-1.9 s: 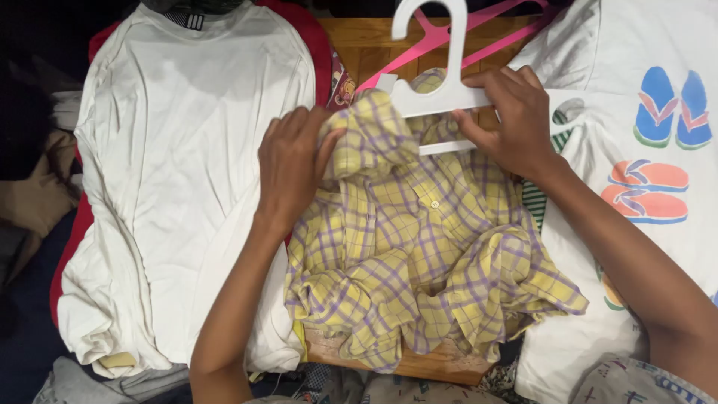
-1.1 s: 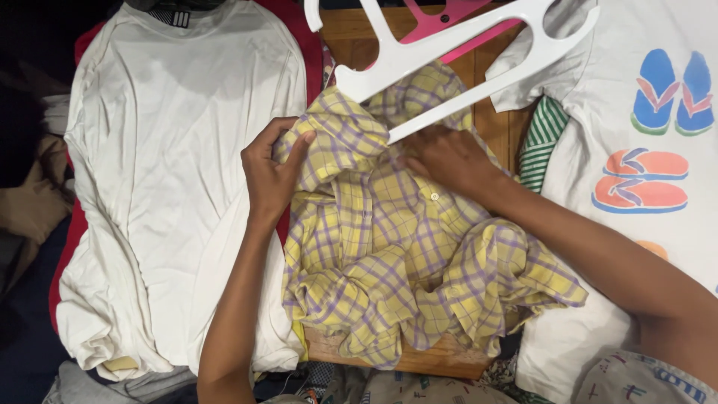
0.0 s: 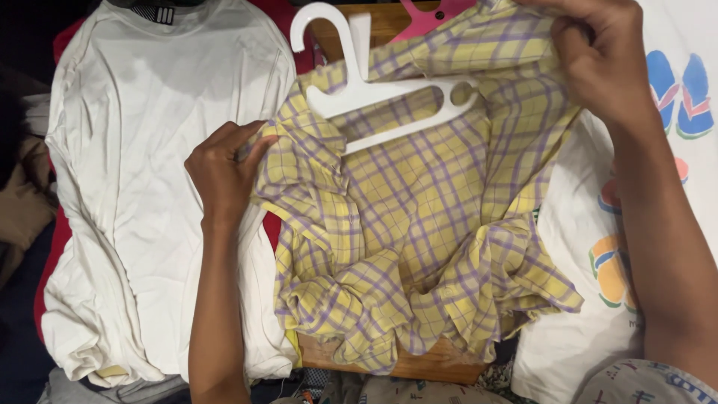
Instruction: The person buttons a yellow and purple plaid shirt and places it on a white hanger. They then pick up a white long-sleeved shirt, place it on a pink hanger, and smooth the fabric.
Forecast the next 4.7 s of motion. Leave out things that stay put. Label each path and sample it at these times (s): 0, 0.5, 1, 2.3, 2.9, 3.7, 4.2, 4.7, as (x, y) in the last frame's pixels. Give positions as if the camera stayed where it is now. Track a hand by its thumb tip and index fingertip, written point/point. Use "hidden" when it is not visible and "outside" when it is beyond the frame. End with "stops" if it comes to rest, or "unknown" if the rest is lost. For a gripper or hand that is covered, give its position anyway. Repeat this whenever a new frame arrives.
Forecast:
yellow and purple plaid shirt: (421, 196) (406, 197) (404, 206) (398, 203) (401, 203) (395, 197) stops
white plastic hanger: (359, 94) (357, 50) (370, 58) stops
left hand: (277, 136)/(263, 124) (284, 99)/(269, 89) (311, 79)/(299, 51) (363, 189)/(357, 172) (351, 226)/(350, 201) (366, 202)/(356, 200) (385, 197)/(376, 198) (388, 199)/(386, 195)
right hand: (573, 37)/(522, 1) (441, 137)/(407, 107) (415, 178)/(390, 136) (429, 190)/(426, 161) (426, 192)/(429, 182) (402, 216)/(396, 207) (400, 205)/(396, 193) (398, 202)/(394, 191)

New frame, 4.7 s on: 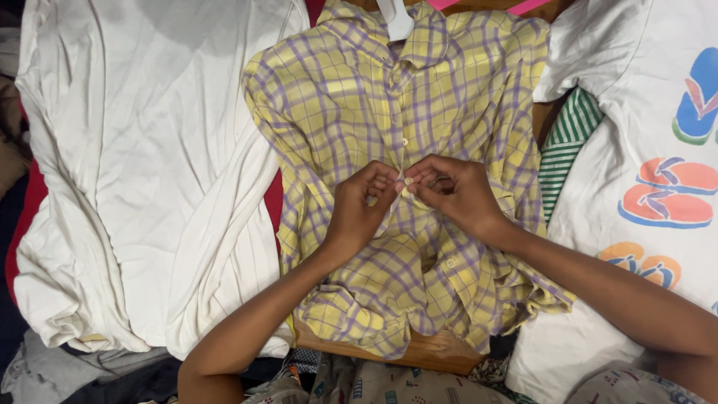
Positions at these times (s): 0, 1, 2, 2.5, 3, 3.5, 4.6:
left hand: (402, 185)/(399, 181) (404, 187)/(400, 176) (400, 183)/(402, 173) (402, 190)/(393, 163) (396, 194)/(378, 173) (405, 178)/(385, 159) (403, 183)/(404, 177)
right hand: (411, 189)/(408, 177) (412, 185)/(410, 171) (409, 179)/(416, 168) (417, 136)/(410, 114) (422, 140)/(404, 104) (427, 154)/(421, 150) (417, 182)/(414, 176)

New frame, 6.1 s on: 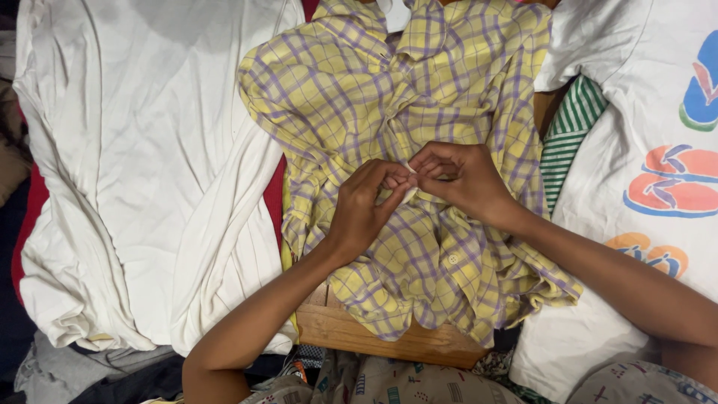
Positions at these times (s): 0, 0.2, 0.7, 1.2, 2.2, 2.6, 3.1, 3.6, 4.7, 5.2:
yellow and purple plaid shirt: (406, 166) (407, 166) (407, 166) (411, 167) (414, 170) (415, 167) (420, 169) stops
left hand: (409, 183)/(405, 177) (409, 183)/(406, 176) (410, 183)/(404, 174) (411, 181)/(403, 160) (421, 247)/(441, 241) (428, 185)/(427, 175) (411, 163)/(419, 152) (414, 163)/(430, 164) (428, 162)/(424, 158) (430, 163)/(430, 150)
right hand: (415, 180)/(411, 168) (416, 181)/(409, 165) (413, 176)/(408, 153) (428, 157)/(417, 150) (439, 136)/(424, 87) (438, 148)/(449, 141) (453, 156)/(443, 134) (446, 154)/(448, 146) (440, 161)/(430, 158) (436, 155)/(433, 136)

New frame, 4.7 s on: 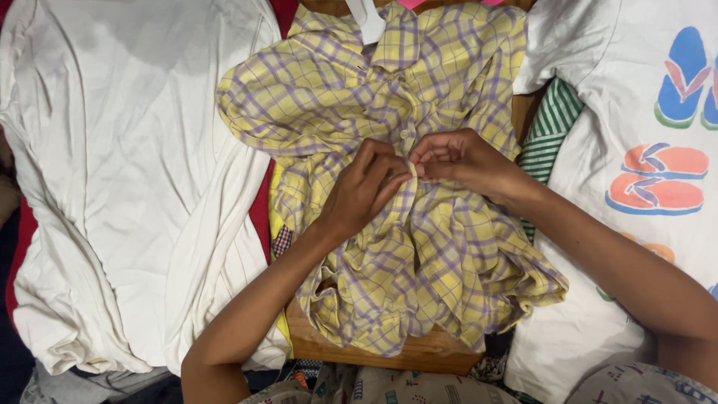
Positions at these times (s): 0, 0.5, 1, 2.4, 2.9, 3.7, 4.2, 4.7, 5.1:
left hand: (406, 173)/(402, 169) (409, 173)/(408, 161) (407, 172)/(405, 160) (395, 244)/(384, 240) (404, 244)/(407, 247) (407, 316)/(418, 322) (420, 219)/(427, 212) (401, 192)/(416, 203) (408, 197)/(418, 207)
right hand: (420, 169)/(411, 167) (415, 165)/(411, 145) (409, 164)/(407, 148) (433, 151)/(412, 108) (427, 302)/(418, 277) (472, 294)/(471, 294) (450, 212)/(447, 202) (434, 209)/(437, 202) (431, 211)/(433, 207)

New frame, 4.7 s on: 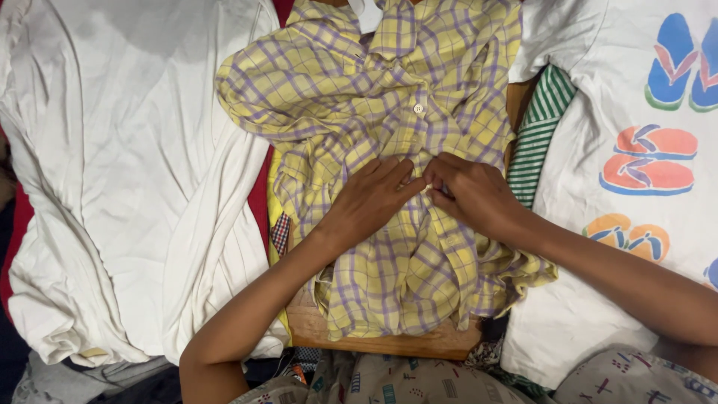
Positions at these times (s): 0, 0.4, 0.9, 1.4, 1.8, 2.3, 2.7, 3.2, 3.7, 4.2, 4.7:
left hand: (400, 175)/(415, 187) (407, 180)/(416, 191) (421, 188)/(426, 195) (422, 188)/(421, 188) (424, 185)/(423, 182) (424, 182)/(423, 179) (428, 187)/(424, 180) (426, 184)/(424, 180) (422, 182)/(420, 171) (419, 179)/(420, 171) (427, 231)/(418, 183)
right hand: (432, 195)/(435, 187) (429, 196)/(432, 192) (426, 192)/(423, 184) (426, 186)/(421, 181) (429, 183)/(427, 179) (431, 179)/(421, 163) (427, 189)/(420, 162) (425, 184)/(421, 154) (426, 177)/(424, 158) (434, 176)/(429, 173) (430, 165)/(424, 118)

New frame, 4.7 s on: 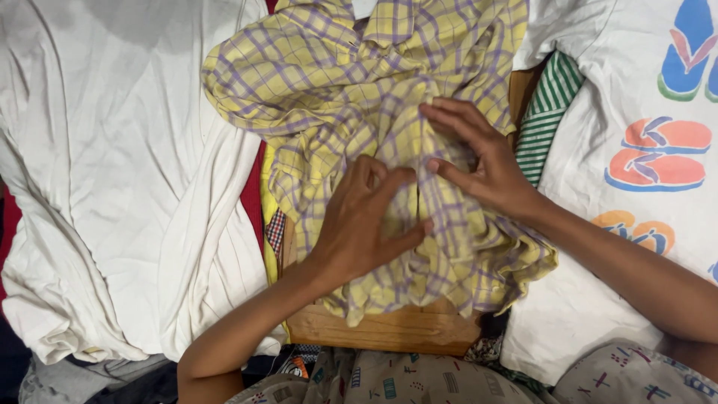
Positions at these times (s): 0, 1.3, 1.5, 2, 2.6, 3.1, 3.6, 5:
left hand: (425, 231)/(415, 180) (399, 197)/(396, 188) (402, 190)/(395, 185) (407, 189)/(401, 190) (420, 202)/(421, 197) (412, 195)/(411, 186) (412, 190)/(416, 182) (429, 195)/(417, 195)
right hand: (428, 161)/(422, 112) (449, 155)/(426, 167) (438, 173)/(422, 164) (421, 193)/(421, 181) (421, 201)/(419, 180) (422, 194)/(417, 173) (423, 186)/(425, 155) (422, 192)/(422, 157)

